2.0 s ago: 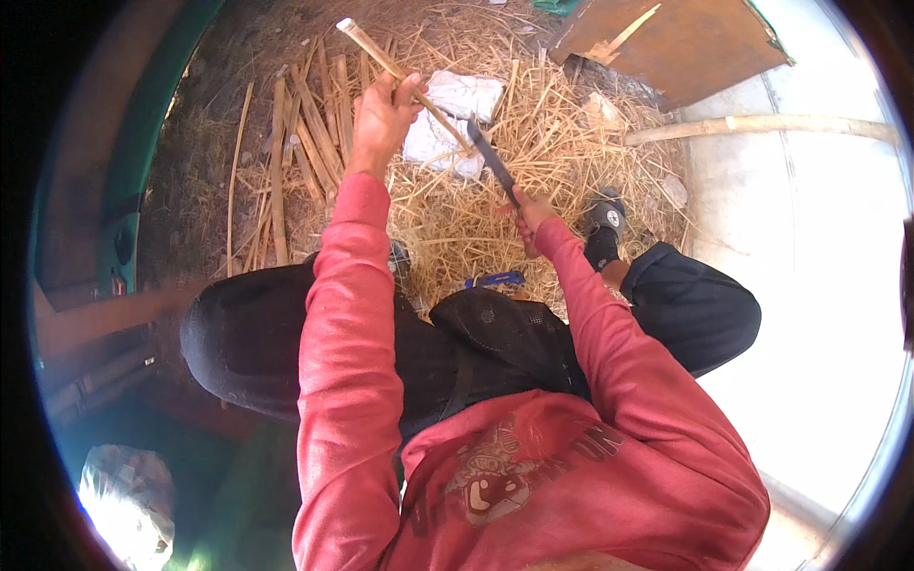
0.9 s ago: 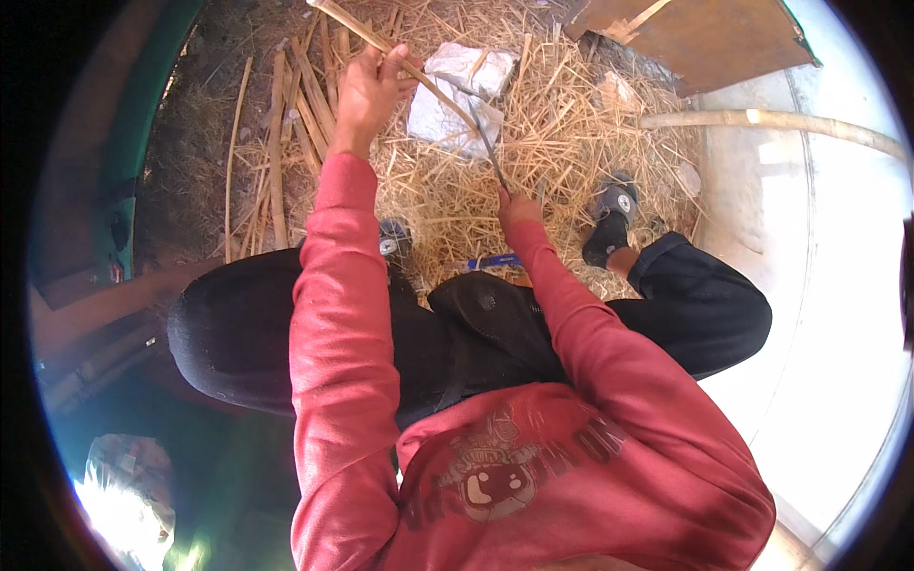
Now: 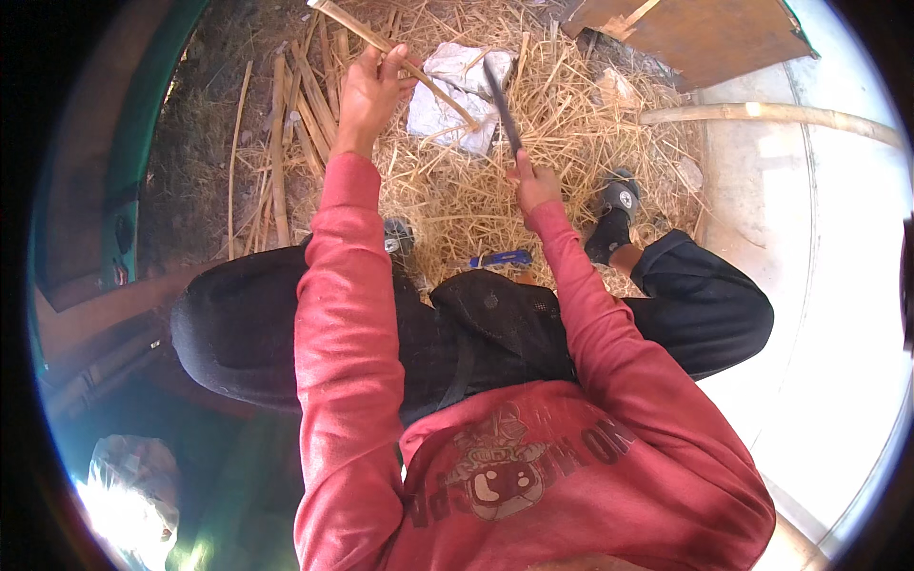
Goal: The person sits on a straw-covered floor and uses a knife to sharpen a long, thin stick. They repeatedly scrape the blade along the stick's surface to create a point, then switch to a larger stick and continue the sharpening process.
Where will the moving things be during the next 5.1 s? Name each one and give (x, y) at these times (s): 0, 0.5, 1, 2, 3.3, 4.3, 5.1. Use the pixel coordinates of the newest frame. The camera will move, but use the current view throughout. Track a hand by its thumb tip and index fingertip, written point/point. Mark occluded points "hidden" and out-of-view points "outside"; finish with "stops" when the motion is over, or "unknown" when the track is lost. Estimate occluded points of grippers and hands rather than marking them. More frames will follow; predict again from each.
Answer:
thin bamboo stick: (403, 63) (405, 63) (406, 61) (414, 71) (438, 64) stops
large dark-bladed knife: (511, 134) (507, 144) (505, 165) (500, 164) (513, 129) (505, 157) (503, 172)
left hand: (406, 45)/(406, 51) (411, 48)/(409, 52) (415, 52)/(419, 56) (419, 57)/(420, 57) (460, 66)/(430, 72) stops
right hand: (522, 151)/(512, 176) (510, 156)/(516, 181) (507, 173)/(498, 203) (504, 179)/(516, 194) (523, 154)/(509, 164) (512, 169)/(514, 188) (509, 184)/(515, 204)

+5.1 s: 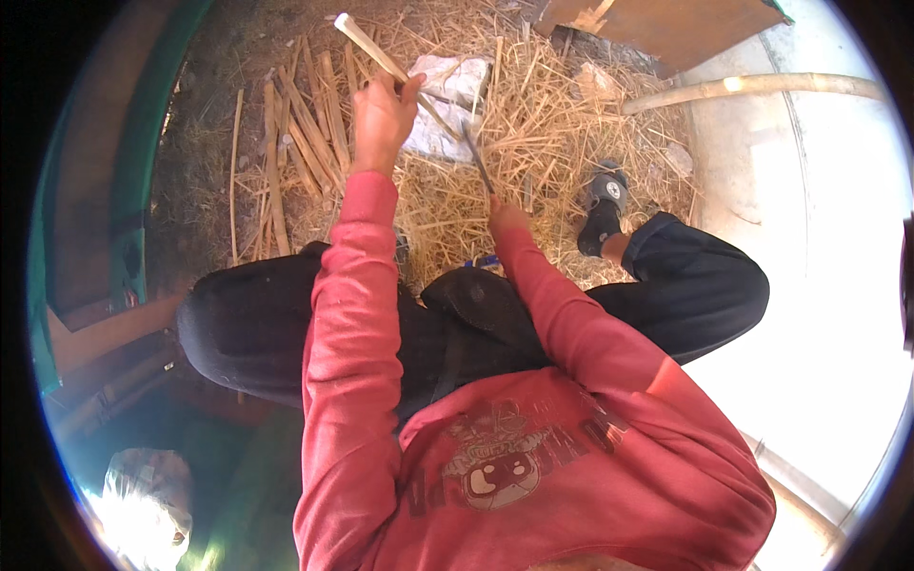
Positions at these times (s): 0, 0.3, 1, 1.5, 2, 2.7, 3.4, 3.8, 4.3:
thin bamboo stick: (404, 80) (393, 80) (407, 86) (402, 86) (398, 85) (381, 88) (377, 91) stops
large dark-bladed knife: (484, 176) (482, 119) (485, 171) (466, 140) (469, 119) (473, 165) (476, 156) (478, 167) (474, 172)
left hand: (422, 78)/(403, 91) (412, 79)/(393, 92) (427, 89)/(409, 91) (423, 87)/(412, 84) (408, 85)/(402, 81) (391, 90)/(384, 84) (388, 91)/(380, 87) (388, 91)/(380, 86) (382, 94)/(374, 93)
right hand: (491, 186)/(501, 205) (491, 148)/(484, 166) (495, 186)/(501, 205) (469, 182)/(481, 163) (471, 171)/(485, 164) (480, 199)/(497, 205) (486, 166)/(486, 198) (483, 191)/(492, 214) (486, 188)/(494, 199)

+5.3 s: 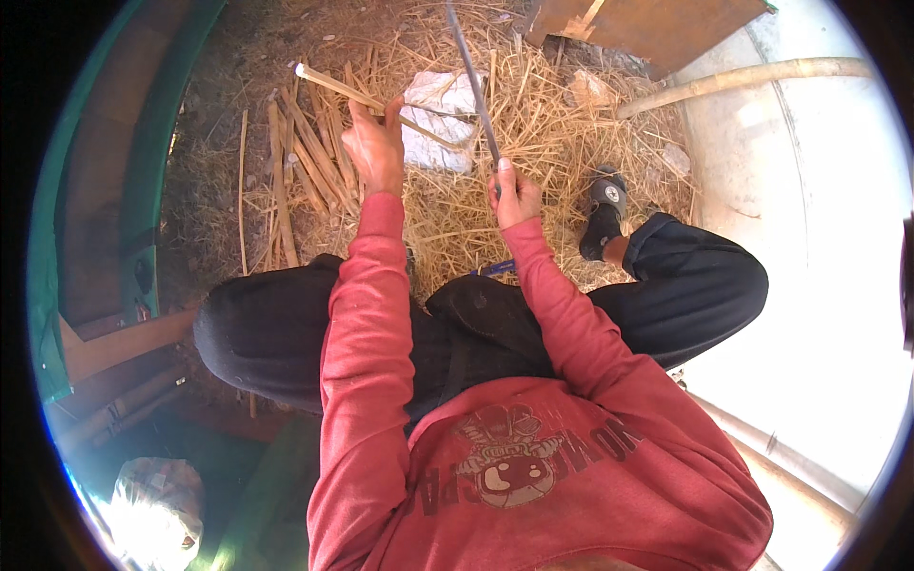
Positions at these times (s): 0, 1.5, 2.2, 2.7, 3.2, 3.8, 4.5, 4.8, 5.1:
thin bamboo stick: (386, 110) (367, 130) (374, 126) (366, 130) (395, 132) (374, 127) (355, 127) (356, 125) (363, 126)
large dark-bladed knife: (483, 114) (489, 124) (494, 191) (494, 179) (486, 194) (469, 144) (469, 139) (473, 174) (477, 156)
left hand: (397, 102)/(369, 108) (373, 117)/(367, 125) (372, 122)/(367, 131) (372, 124)/(367, 134) (429, 130)/(422, 134) stops
right hand: (501, 165)/(490, 191) (505, 168)/(495, 192) (503, 199)/(517, 217) (496, 195)/(508, 211) (489, 221)/(496, 235) (476, 178)/(480, 182) (477, 177)/(483, 187) (485, 197)/(490, 205) (486, 190)/(490, 198)

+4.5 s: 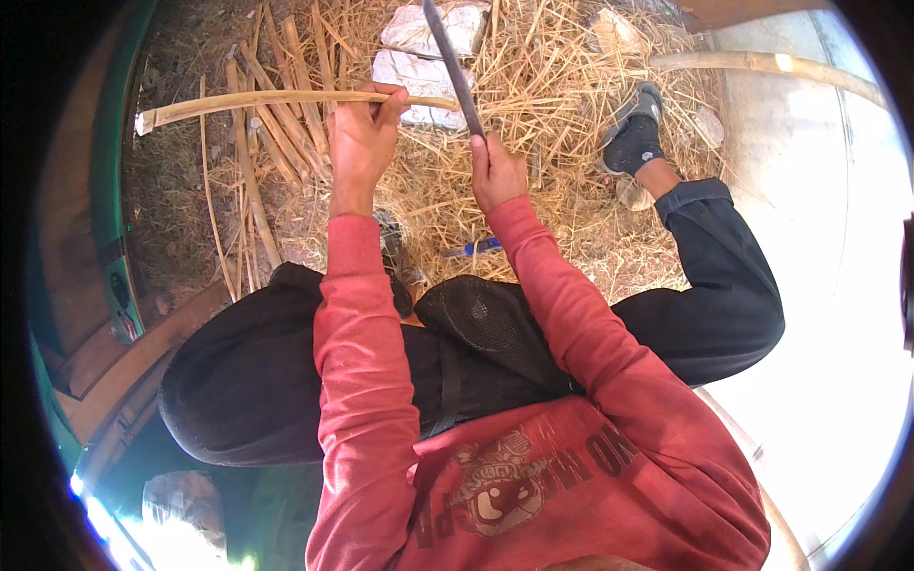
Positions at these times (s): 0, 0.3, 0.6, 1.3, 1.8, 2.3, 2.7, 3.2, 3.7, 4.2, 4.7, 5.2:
thin bamboo stick: (307, 96) (308, 93) (318, 92) (325, 92) (326, 91) (338, 82) (329, 88) (319, 96) (325, 86) (317, 82) (317, 82) (327, 66)
large dark-bladed knife: (463, 94) (469, 133) (474, 112) (472, 127) (478, 132) (488, 147) (463, 96) (488, 136) (477, 127) (472, 100) (474, 141) (516, 111)
left hand: (398, 98)/(393, 98) (399, 96)/(393, 96) (406, 96)/(400, 97) (402, 98)/(395, 98) (410, 103)/(401, 106) (410, 102)/(399, 105) (400, 97)/(387, 98) (392, 96)/(380, 100) (398, 97)/(386, 98) (394, 92)/(382, 95) (396, 93)/(384, 96) (410, 82)/(400, 84)
right hand: (473, 144)/(481, 155) (483, 162)/(490, 171) (484, 156)/(489, 163) (481, 147)/(485, 155) (484, 162)/(490, 174) (492, 167)/(501, 163) (489, 135)/(486, 140) (497, 160)/(496, 175) (490, 166)/(502, 175) (487, 149)/(492, 149) (488, 157)/(479, 182) (516, 147)/(504, 157)

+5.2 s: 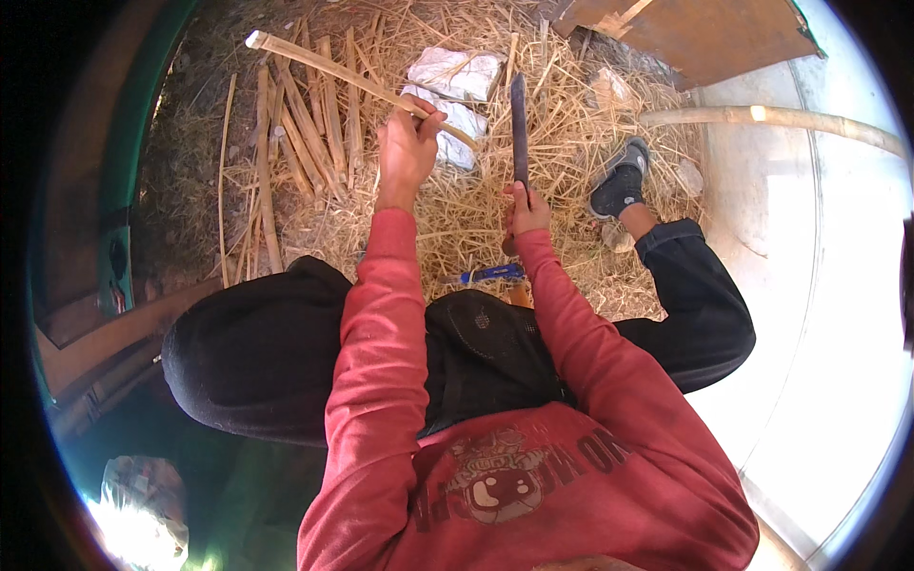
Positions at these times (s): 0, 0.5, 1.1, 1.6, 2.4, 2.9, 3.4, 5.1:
thin bamboo stick: (371, 87) (369, 102) (364, 110) (364, 105) (378, 103) (350, 100) (352, 103) (353, 118)
large dark-bladed knife: (520, 154) (486, 141) (481, 182) (495, 126) (485, 191) (515, 174) (472, 145) (475, 179)
left hand: (439, 115)/(430, 115) (429, 123)/(419, 124) (429, 126)/(418, 127) (429, 127)/(418, 128) (438, 136)/(428, 136) (421, 118)/(413, 119) (417, 116)/(407, 119) (416, 127)/(406, 128)
right hand: (517, 186)/(505, 195) (488, 192)/(490, 197) (494, 209)/(502, 212) (498, 182)/(496, 185) (501, 221)/(513, 227) (517, 194)/(504, 213) (491, 185)/(492, 184) (490, 198)/(482, 210)

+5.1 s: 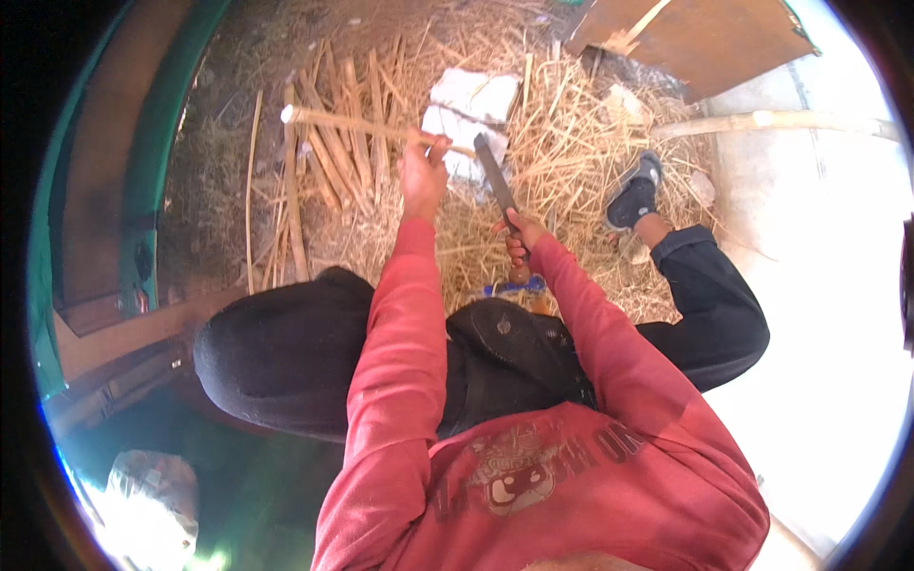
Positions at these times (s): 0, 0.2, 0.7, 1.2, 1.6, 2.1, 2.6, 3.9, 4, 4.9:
thin bamboo stick: (386, 131) (392, 116) (480, 76) (453, 87) (556, 120) (585, 143) stops
large dark-bladed knife: (501, 193) (541, 173) (558, 194) stops
blue utility knife: (514, 287) (514, 287) (514, 287) (514, 287) (514, 287) (540, 282) (662, 166) (607, 161) (606, 159) (587, 211)
long wide bamboo strip: (291, 188) (291, 188) (291, 188) (291, 188) (291, 188) (291, 188) (291, 188) (291, 155) (292, 153) (299, 163)
left hand: (446, 140)/(437, 141) (453, 126)/(444, 127) (505, 169)/(495, 164) (464, 164)/(477, 156) (551, 158)/(539, 152) (384, 173)/(364, 169) (346, 197)/(336, 202) (325, 173)/(311, 173) (325, 173)/(311, 173) (322, 198)/(310, 197)
right hand: (515, 211)/(508, 222) (539, 202)/(543, 207) (521, 187)/(504, 192) (537, 243)/(538, 242) (527, 278)/(522, 263) (546, 276)/(551, 277) (696, 186)/(680, 181) (646, 181)/(635, 175) (643, 180)/(634, 174) (621, 206)/(626, 202)

